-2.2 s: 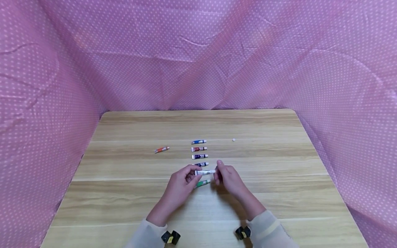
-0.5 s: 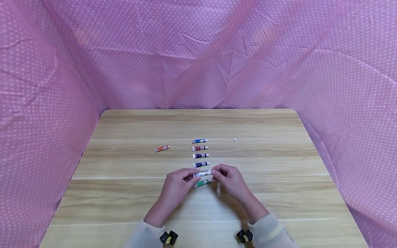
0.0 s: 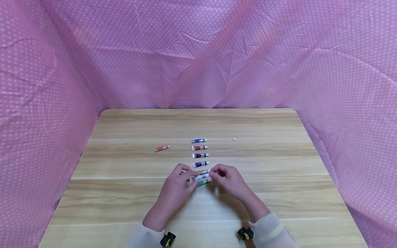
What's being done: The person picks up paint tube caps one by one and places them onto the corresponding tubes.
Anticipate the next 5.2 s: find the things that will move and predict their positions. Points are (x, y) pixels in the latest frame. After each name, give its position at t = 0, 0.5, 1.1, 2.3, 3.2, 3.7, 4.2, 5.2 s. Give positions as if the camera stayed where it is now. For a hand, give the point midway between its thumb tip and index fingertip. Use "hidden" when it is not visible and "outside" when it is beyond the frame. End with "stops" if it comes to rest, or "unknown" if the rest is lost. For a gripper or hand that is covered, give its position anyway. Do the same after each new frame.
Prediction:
white paint tube: (201, 177) (199, 189) (201, 195) stops
left hand: (196, 178) (196, 189) (196, 196) (181, 181) (162, 163) (156, 152) (159, 148) (159, 152)
right hand: (207, 175) (218, 159) (231, 139) (232, 137) (231, 140) stops

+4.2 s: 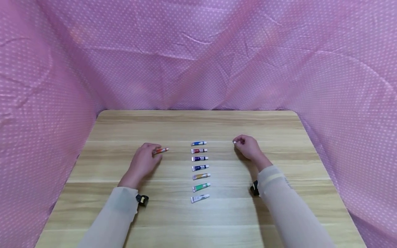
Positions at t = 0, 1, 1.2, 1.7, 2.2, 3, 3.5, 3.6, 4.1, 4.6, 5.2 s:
orange paint tube: (161, 151) (161, 154) (161, 154) (163, 156) (171, 160) (176, 166) (178, 167) (179, 167) (181, 164) (189, 167) (196, 173)
small white cap: (234, 142) (235, 143) (235, 143) (237, 142) (240, 138) (246, 137) (240, 141) (239, 143) (230, 147) (216, 160) (207, 171)
left hand: (159, 150) (158, 154) (159, 155) (162, 156) (171, 161) (174, 167) (176, 168) (176, 168) (178, 166) (185, 168) (191, 174)
right hand: (232, 142) (233, 143) (233, 143) (233, 142) (237, 138) (242, 135) (235, 140) (235, 141) (227, 147) (212, 160) (204, 169)

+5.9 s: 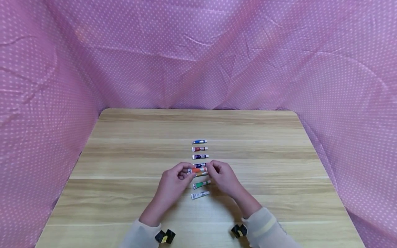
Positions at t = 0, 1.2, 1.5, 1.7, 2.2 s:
orange paint tube: (197, 170) (196, 176) (197, 180) (197, 185) (200, 204)
small white cap: (207, 169) (206, 174) (207, 179) (207, 184) (208, 203)
left hand: (193, 171) (193, 177) (193, 181) (194, 187) (195, 205)
right hand: (204, 170) (203, 174) (204, 179) (204, 183) (217, 180)

